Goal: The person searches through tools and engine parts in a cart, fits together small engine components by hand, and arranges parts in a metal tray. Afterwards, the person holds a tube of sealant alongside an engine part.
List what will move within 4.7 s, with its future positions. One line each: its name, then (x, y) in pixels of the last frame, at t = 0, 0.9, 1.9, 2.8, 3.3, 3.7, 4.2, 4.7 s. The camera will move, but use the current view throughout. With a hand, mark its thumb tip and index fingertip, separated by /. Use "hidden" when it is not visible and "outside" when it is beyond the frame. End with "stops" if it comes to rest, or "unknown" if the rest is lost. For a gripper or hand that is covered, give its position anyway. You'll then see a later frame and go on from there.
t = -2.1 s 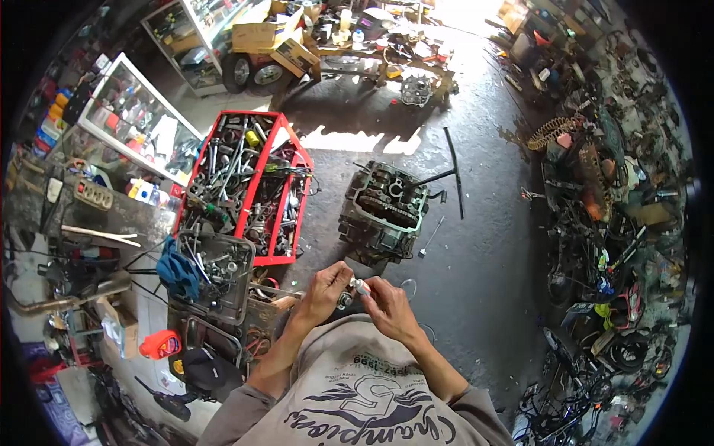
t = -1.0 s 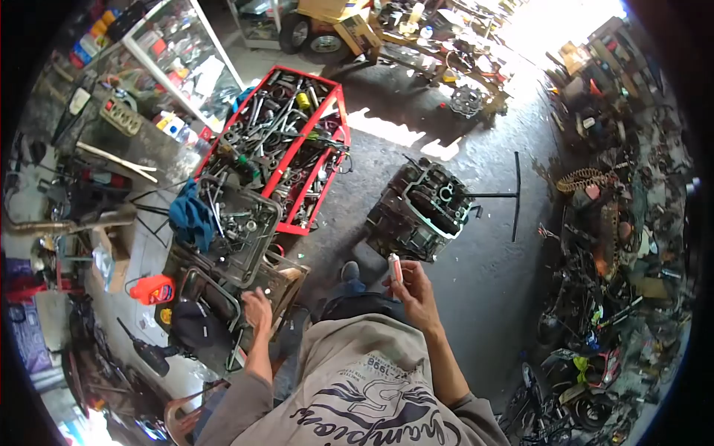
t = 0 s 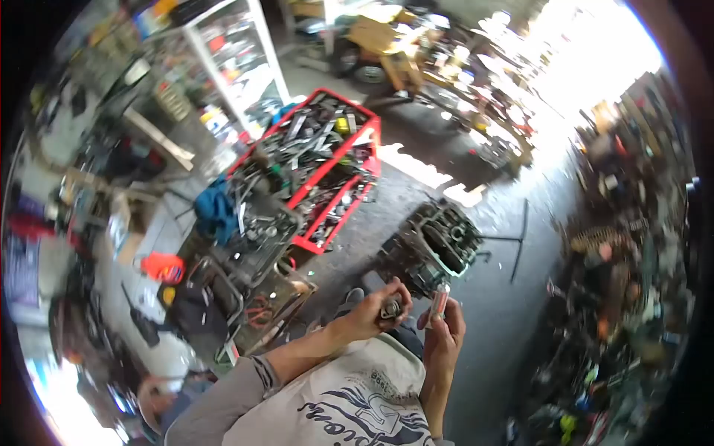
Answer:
white and orange sealant tube: (440, 303) (314, 263) (274, 231) (292, 244) (292, 253) (281, 257) (304, 283) (436, 326)
small metal engine part: (390, 307) (267, 329) (254, 296) (250, 258) (255, 261) (255, 259) (255, 259) hidden
small green ring gasket: hidden hidden hidden (287, 242) (287, 250) (276, 254) (291, 283) (345, 313)
left hand: (389, 279)/(408, 291) (264, 325)/(270, 322) (271, 300)/(261, 286) (259, 256)/(252, 250) (249, 271)/(252, 255) (246, 266)/(252, 253) (284, 301)/(285, 274) (388, 354)/(398, 329)
right hand: (434, 316)/(434, 296) (306, 275)/(304, 271) (272, 236)/(275, 227) (286, 247)/(292, 243) (285, 254)/(291, 252) (273, 261)/(282, 259) (285, 290)/(288, 288) (417, 322)/(420, 320)

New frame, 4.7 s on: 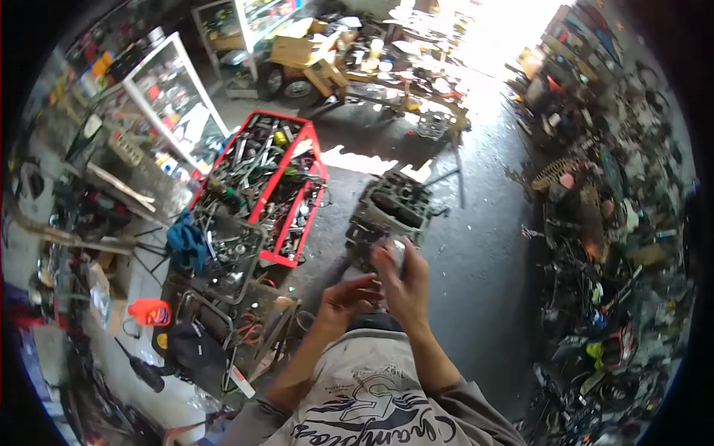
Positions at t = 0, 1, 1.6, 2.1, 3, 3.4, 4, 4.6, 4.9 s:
white and orange sealant tube: (397, 252) (503, 265) (541, 274) (548, 278) (536, 273) stops
small green ring gasket: (316, 279) (457, 291) (493, 280) (502, 285) (497, 285) (495, 280) (492, 271) stops
left hand: (369, 305)/(370, 279) (455, 304)/(452, 265) (490, 301)/(493, 254) (499, 306)/(503, 257) (491, 310)/(503, 263) (491, 304)/(501, 256) (491, 290)/(496, 244) (490, 284)/(494, 240) (488, 281)/(495, 240)
right hand: (377, 253)/(381, 253) (506, 273)/(499, 254) (553, 277)/(553, 267) (564, 277)/(563, 266) (554, 270)/(550, 263) stops

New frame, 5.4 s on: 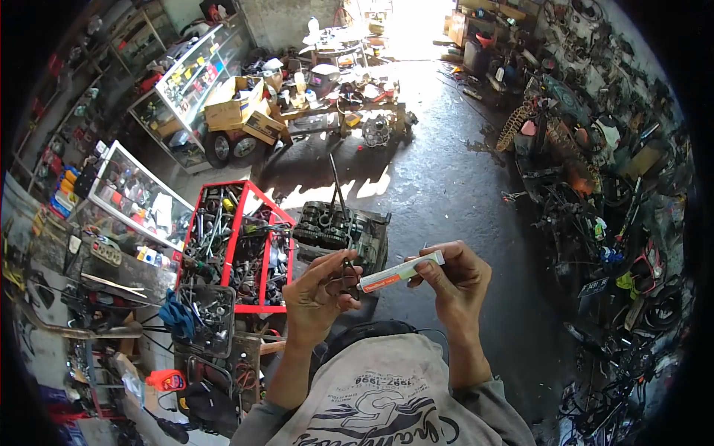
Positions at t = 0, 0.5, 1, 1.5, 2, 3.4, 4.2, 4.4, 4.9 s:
white and orange sealant tube: (401, 270) (403, 267) (403, 259) (399, 255) (407, 250) (397, 247) (396, 247) (397, 247) (396, 257)
left hand: (354, 296)/(341, 251) (357, 300)/(342, 254) (360, 302)/(346, 256) (364, 308)/(350, 256) (364, 301)/(348, 256) stops

